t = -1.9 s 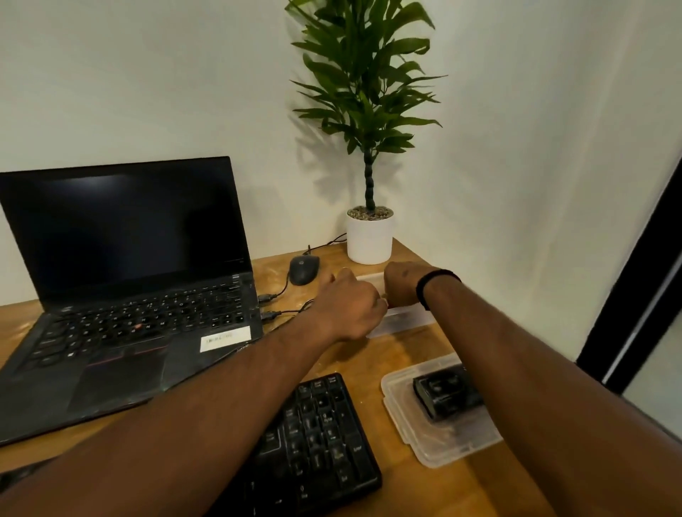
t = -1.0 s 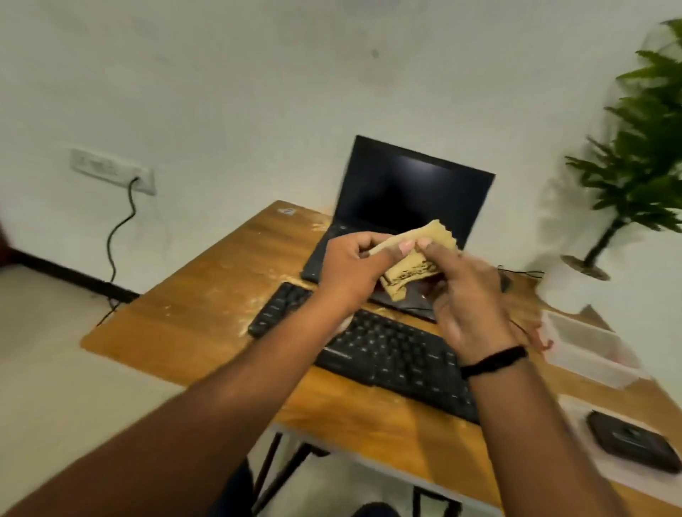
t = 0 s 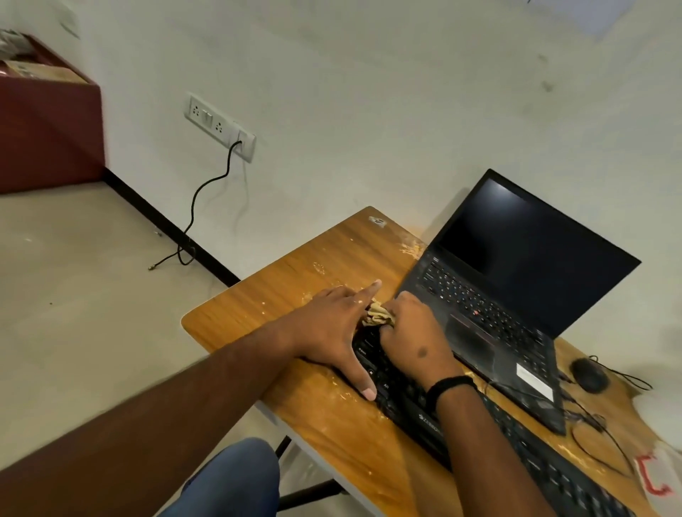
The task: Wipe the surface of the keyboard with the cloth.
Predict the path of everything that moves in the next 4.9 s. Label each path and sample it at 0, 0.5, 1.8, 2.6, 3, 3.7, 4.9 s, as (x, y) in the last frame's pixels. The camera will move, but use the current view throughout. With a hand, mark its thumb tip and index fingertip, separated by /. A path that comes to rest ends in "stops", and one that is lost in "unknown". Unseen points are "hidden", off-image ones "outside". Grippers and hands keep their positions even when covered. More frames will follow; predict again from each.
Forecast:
pale yellow cleaning cloth: (378, 313) (374, 322) (402, 340) (381, 382) (422, 332) (389, 340) (421, 351)
left hand: (373, 392)/(383, 280) (369, 394)/(383, 285) (367, 394)/(382, 292) (366, 391)/(383, 292) (368, 395)/(385, 293) (367, 396)/(384, 295) (369, 398)/(386, 298)
right hand: (390, 324)/(386, 332) (384, 328)/(377, 333) (413, 344)/(401, 338) (375, 390)/(380, 382) (436, 343)/(427, 339) (402, 351)/(390, 340) (437, 364)/(426, 348)

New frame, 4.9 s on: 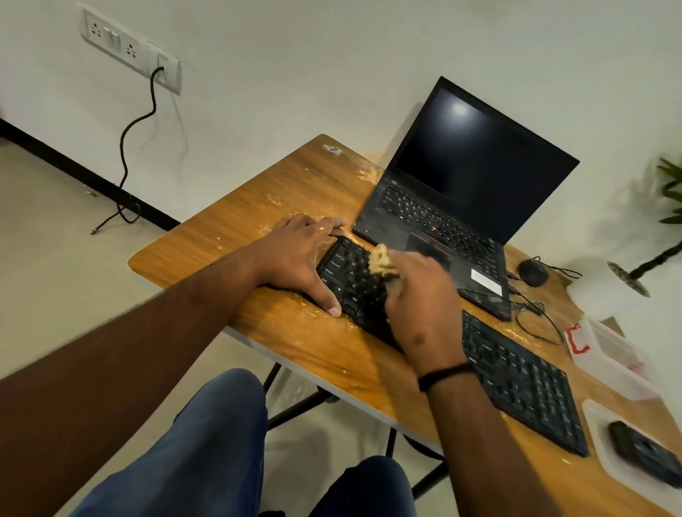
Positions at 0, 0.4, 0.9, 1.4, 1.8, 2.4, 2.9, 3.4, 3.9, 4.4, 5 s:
pale yellow cleaning cloth: (382, 261) (363, 304) (360, 320) (367, 318) (367, 325) (358, 310) (360, 295) (393, 295) (421, 281) (406, 260) (413, 272)
left hand: (337, 311)/(346, 220) (339, 310)/(345, 221) (340, 311)/(346, 223) (339, 312)/(346, 224) (339, 313)/(347, 223) (339, 311)/(346, 222) (344, 315)/(349, 223) (393, 345)/(396, 246) (403, 354)/(394, 241) (401, 353)/(391, 237) (401, 356)/(394, 246)
right hand: (396, 269)/(386, 258) (372, 306)/(362, 287) (372, 319)/(359, 299) (387, 322)/(371, 299) (379, 341)/(366, 321) (376, 314)/(361, 302) (358, 299)/(363, 288) (404, 301)/(396, 287) (438, 279)/(431, 274) (414, 266)/(402, 260) (418, 276)/(406, 270)

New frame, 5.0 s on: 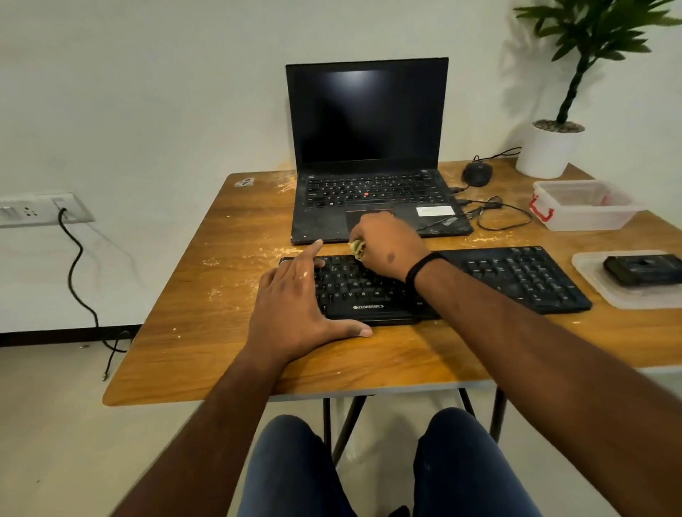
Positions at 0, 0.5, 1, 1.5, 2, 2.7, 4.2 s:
pale yellow cleaning cloth: (357, 248) (371, 239) (375, 252) (393, 245) (417, 237) (434, 230) (341, 291)
right hand: (362, 249)/(351, 250) (382, 239)/(369, 241) (381, 249)/(371, 250) (407, 239)/(388, 237) (434, 232)/(413, 230) (446, 233)/(432, 226) (353, 282)/(344, 282)

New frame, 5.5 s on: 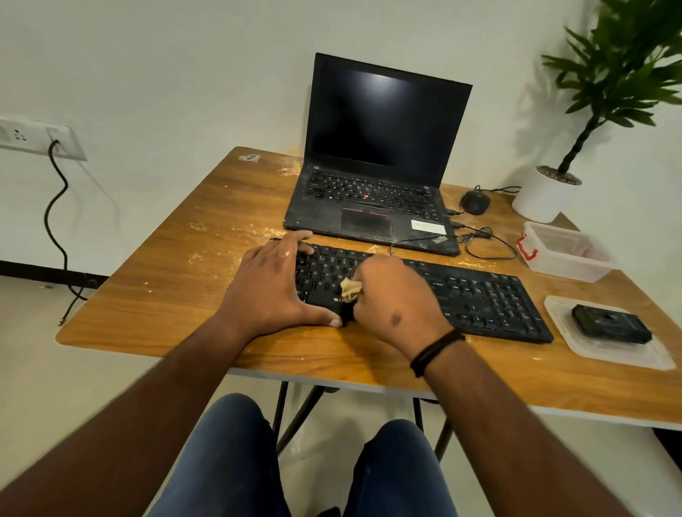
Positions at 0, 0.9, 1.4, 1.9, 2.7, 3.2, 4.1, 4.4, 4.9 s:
pale yellow cleaning cloth: (351, 289) (374, 280) (370, 300) (423, 267) (382, 285) (398, 295) (402, 311) (411, 304) (405, 315)
left hand: (343, 320)/(311, 232) (344, 321)/(312, 231) (343, 322)/(313, 233) (385, 325)/(348, 249) (397, 316)/(378, 244) (406, 322)/(379, 243) (404, 322)/(381, 247) stops
right hand: (356, 291)/(355, 278) (386, 282)/(378, 286) (374, 308)/(368, 287) (431, 267)/(415, 259) (394, 294)/(388, 286) (409, 303)/(408, 292) (415, 315)/(399, 295) (419, 311)/(410, 292) (415, 320)/(405, 299)

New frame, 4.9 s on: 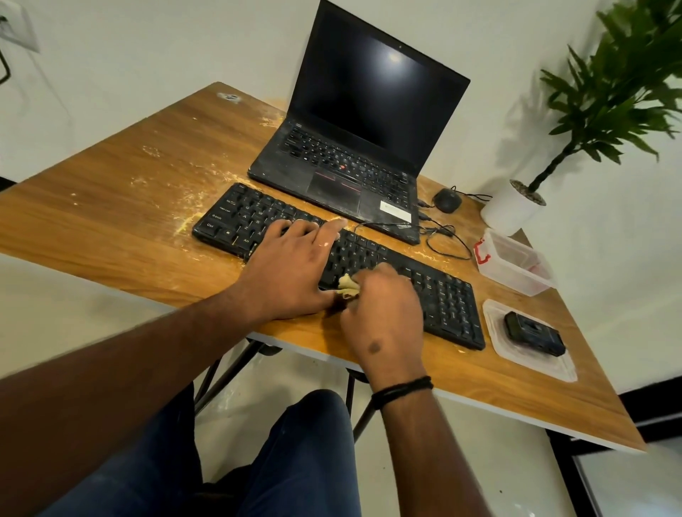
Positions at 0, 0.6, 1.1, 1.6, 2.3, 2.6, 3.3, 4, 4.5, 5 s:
pale yellow cleaning cloth: (348, 287) (396, 243) (380, 258) (360, 278) (380, 242) (342, 230) (460, 286) (429, 257) (416, 262) (408, 257)
left hand: (344, 294)/(342, 217) (359, 302)/(341, 217) (360, 300)/(341, 215) (352, 295)/(339, 215) (359, 301)/(338, 217) (359, 299)/(339, 217) (409, 315)/(392, 254) (419, 323)/(413, 291) stops
right hand: (357, 293)/(353, 272) (405, 255)/(397, 240) (386, 267)/(385, 256) (357, 286)/(364, 274) (387, 242)/(385, 234) (344, 225)/(346, 228) (470, 279)/(467, 262) (434, 264)/(434, 248) (426, 265)/(416, 260) (413, 263)/(408, 260)

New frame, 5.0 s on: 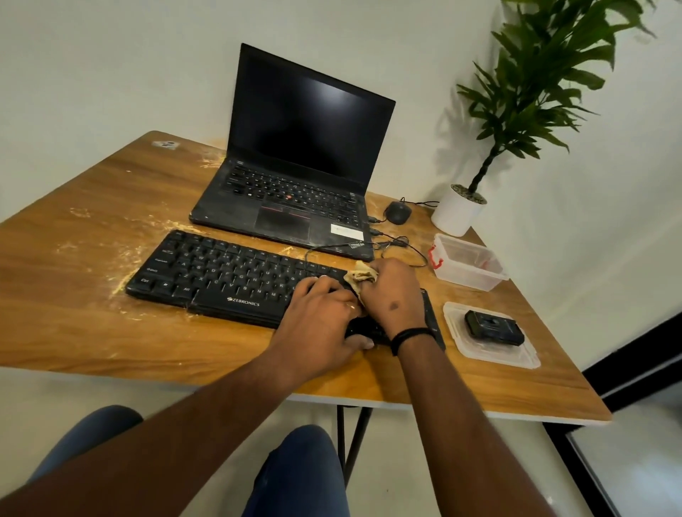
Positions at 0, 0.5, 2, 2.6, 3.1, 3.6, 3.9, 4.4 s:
pale yellow cleaning cloth: (360, 276) (363, 278) (377, 319) (361, 314) (369, 325) (395, 315) (406, 326) (400, 283)
left hand: (381, 337)/(368, 311) (378, 339)/(363, 314) (365, 336)/(361, 306) (353, 332)/(353, 317) (359, 336)/(360, 305) (375, 340)/(364, 303) (398, 342)/(377, 308) (407, 341)/(396, 317)
right hand: (366, 281)/(361, 278) (368, 281)/(365, 277) (379, 317)/(375, 330) (363, 319)/(361, 323) (375, 327)/(373, 332) (394, 316)/(393, 313) (407, 327)/(401, 318) (406, 286)/(405, 275)

